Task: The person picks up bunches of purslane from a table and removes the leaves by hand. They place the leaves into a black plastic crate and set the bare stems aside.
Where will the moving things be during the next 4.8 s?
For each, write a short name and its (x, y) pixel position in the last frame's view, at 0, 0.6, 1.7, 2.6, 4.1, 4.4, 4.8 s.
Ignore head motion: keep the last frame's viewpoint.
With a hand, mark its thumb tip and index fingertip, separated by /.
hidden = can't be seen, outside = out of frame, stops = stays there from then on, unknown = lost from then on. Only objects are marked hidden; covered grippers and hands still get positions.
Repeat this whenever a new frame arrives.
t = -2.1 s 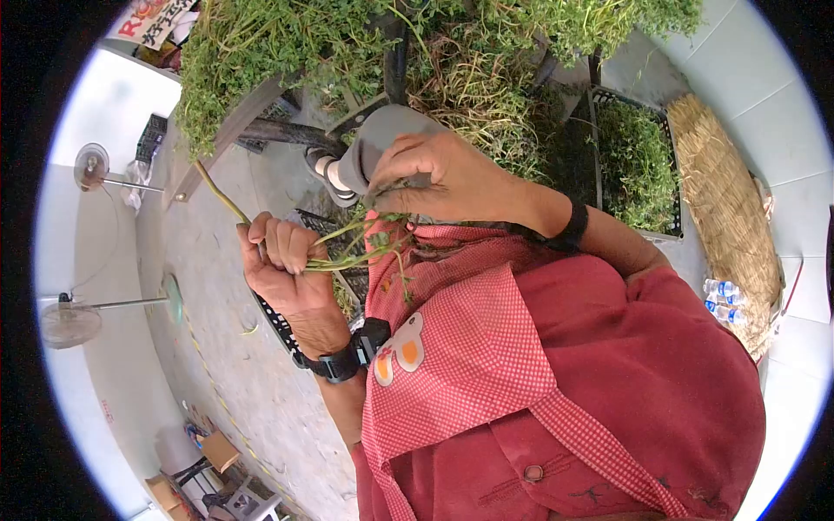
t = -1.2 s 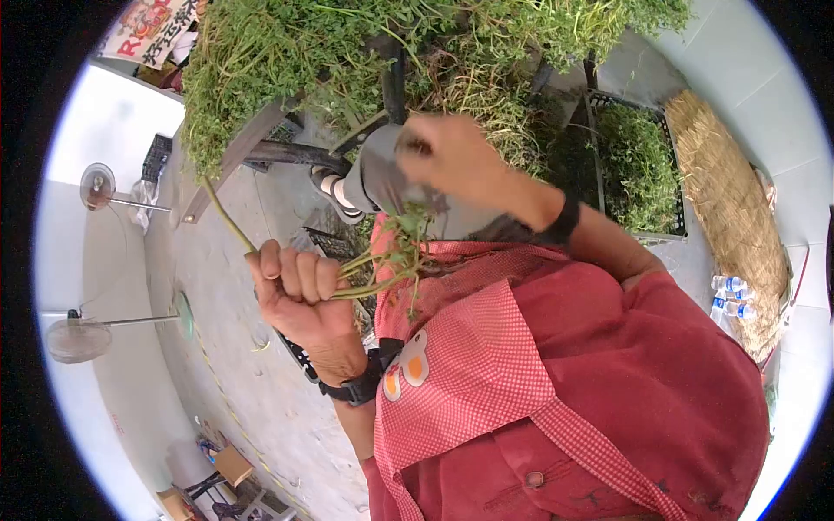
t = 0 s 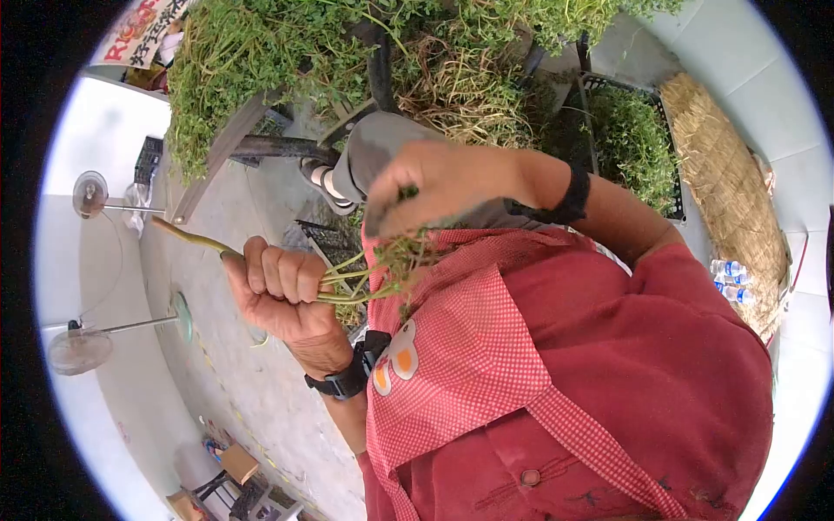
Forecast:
bunch of purslane stems: (322, 280) (317, 284) (316, 275) (303, 264) (283, 270) (282, 271) (247, 301)
left hand: (223, 255)/(255, 287) (218, 266)/(253, 299) (234, 250)/(260, 282) (225, 248)/(249, 275) (204, 289)/(239, 297) (206, 288)/(251, 302) (180, 326)/(216, 333)
right hand: (383, 222)/(370, 219) (382, 153)/(385, 164) (380, 266)/(385, 263) (365, 239)/(357, 246) (382, 220)/(397, 214) (381, 181)/(394, 173) (352, 213)/(353, 221)

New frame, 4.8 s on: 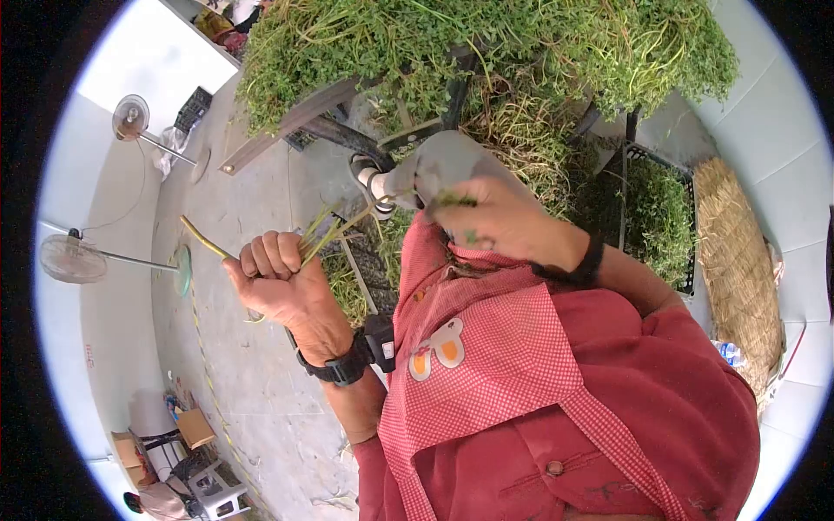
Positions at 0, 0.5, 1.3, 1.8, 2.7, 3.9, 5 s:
bunch of purslane stems: (300, 258) (317, 251) (292, 267) (294, 268) (277, 284) hidden hidden
handful of purslane leaves: (456, 208) (428, 230) (440, 167) (436, 191) (469, 164) hidden hidden
right hand: (437, 206)/(431, 215) (402, 236)/(394, 233) (428, 184)/(409, 159) (423, 210)/(429, 203) (456, 157)/(461, 168) (703, 212)/(712, 198) outside

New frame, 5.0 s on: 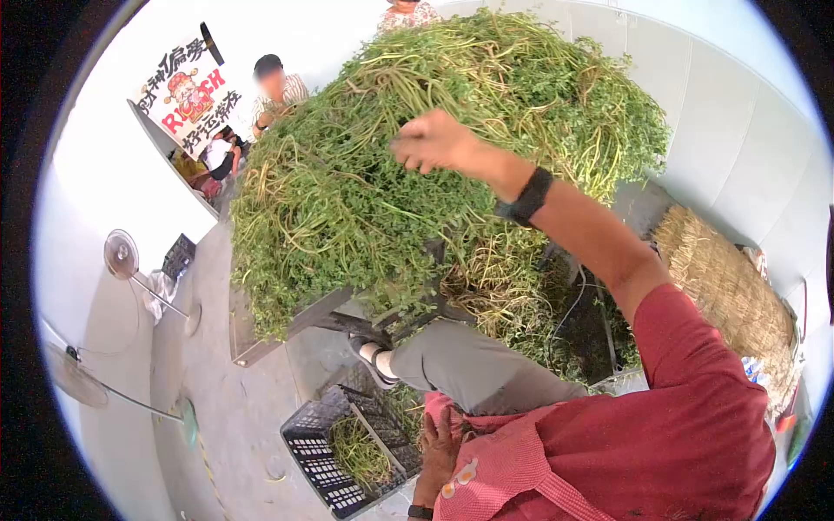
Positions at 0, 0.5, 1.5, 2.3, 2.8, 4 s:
long leafy purslane sprig: hidden hidden (416, 91) (402, 73) (412, 105) (426, 369)
left hand: (464, 436)/(445, 409) (465, 435)/(443, 409) (465, 434)/(445, 408) (464, 434)/(443, 407) (458, 448)/(442, 419) (357, 417)/(348, 384)
right hand: (395, 142)/(398, 149) (341, 171)/(357, 167) (427, 98)/(436, 100) (407, 74)/(410, 81) (429, 92)/(420, 102) (449, 372)/(429, 372)

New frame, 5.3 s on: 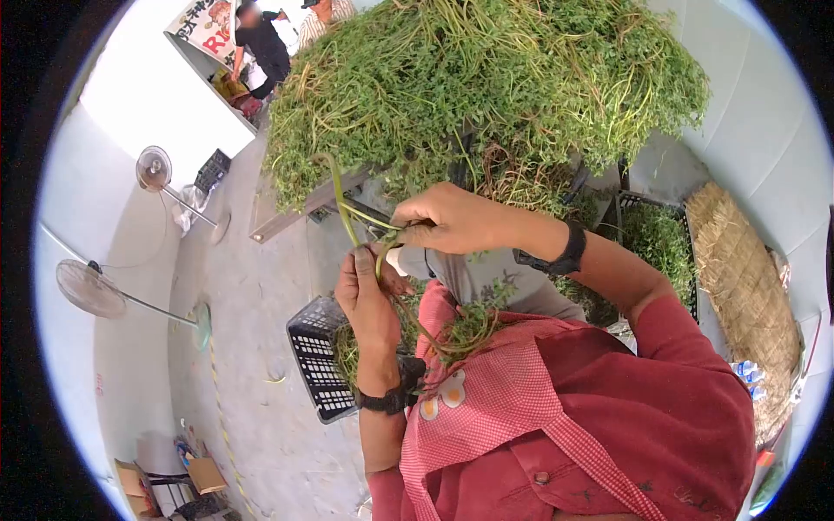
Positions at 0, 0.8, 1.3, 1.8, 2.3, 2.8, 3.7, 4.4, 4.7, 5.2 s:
long leafy purslane sprig: (388, 287) (402, 264) (430, 256) (434, 259) (446, 249) (451, 231) (401, 290) (394, 310) (416, 297) (467, 295)
thick bare purslane stalk: hidden hidden hidden hidden hidden hidden (490, 167) (553, 135) (526, 159) (502, 160)
left hand: (364, 250)/(382, 248) (392, 241)/(411, 236) (412, 241)/(437, 230) (423, 253)/(447, 244) (431, 269)/(454, 264) (444, 269)/(459, 274) (368, 272)/(377, 274) (348, 272)/(359, 265) (416, 248)/(423, 245) (450, 245)/(462, 246)
right hand: (405, 245)/(406, 236) (407, 176)/(407, 189) (410, 152)/(409, 164) (432, 132)/(426, 150) (459, 82)/(444, 99) (451, 76)/(439, 94) (503, 124)/(490, 141) (562, 128)/(537, 143) (533, 156)/(511, 173) (502, 166)/(492, 177)

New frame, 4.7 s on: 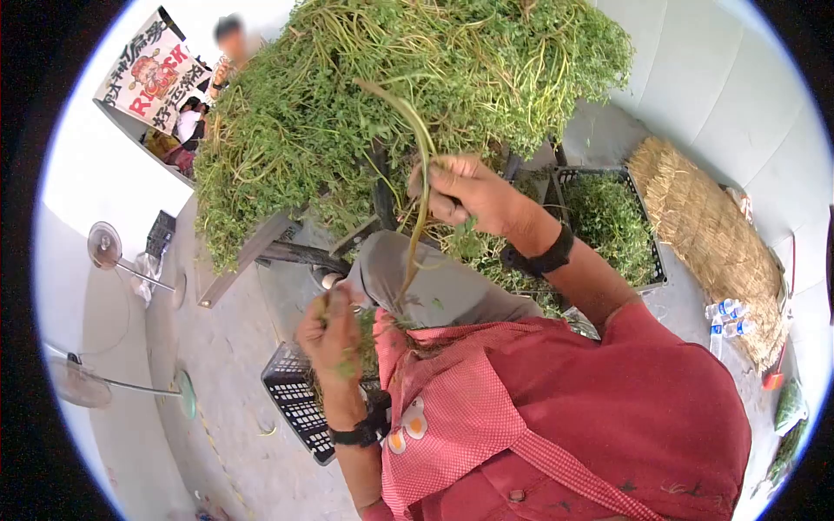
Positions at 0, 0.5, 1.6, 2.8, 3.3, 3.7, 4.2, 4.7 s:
long leafy purslane sprig: (352, 341) (403, 327) (347, 339) (385, 330) (373, 334) (382, 327) (375, 328) (372, 340)
thick bare purslane stalk: (425, 176) (402, 182) hidden hidden hidden hidden hidden hidden
left hand: (338, 293)/(347, 287) (372, 282)/(387, 277) (277, 328)/(301, 309) (329, 301)/(350, 287) (323, 309)/(341, 296) (326, 310)/(349, 296) (312, 322)/(334, 301) (308, 320)/(334, 295)
right hand: (431, 170)/(413, 194) (402, 190)/(396, 203) (410, 201)/(413, 211) (371, 318)/(380, 322) (372, 336)/(364, 325) (398, 319)/(395, 305) (384, 241)/(381, 252) (378, 347)/(392, 341)

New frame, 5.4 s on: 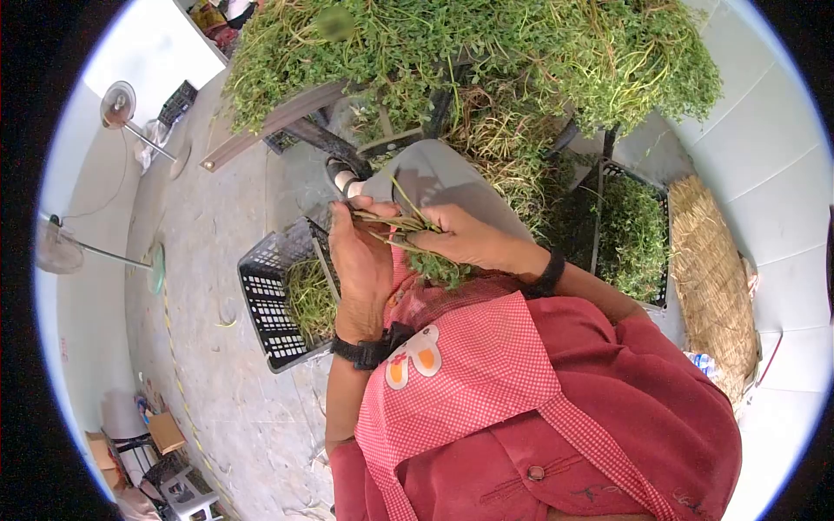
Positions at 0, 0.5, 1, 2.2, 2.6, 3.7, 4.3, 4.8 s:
long leafy purslane sprig: (414, 241) (426, 252) (442, 229) (434, 243) (442, 243) (386, 238) (333, 225) (364, 236)
left hand: (332, 206)/(365, 203) (398, 207)/(408, 231) (344, 197)/(358, 216) (388, 196)/(395, 194) (357, 199)/(364, 195) (358, 189)/(384, 186) (346, 212)/(364, 193) (403, 248)/(398, 221)
right hand: (409, 243)/(413, 248) (414, 244)/(417, 242) (419, 192)/(443, 210) (423, 244)/(428, 237) (424, 232)/(414, 235) (647, 196)/(649, 182) (509, 192)/(508, 174) (384, 243)/(363, 213)

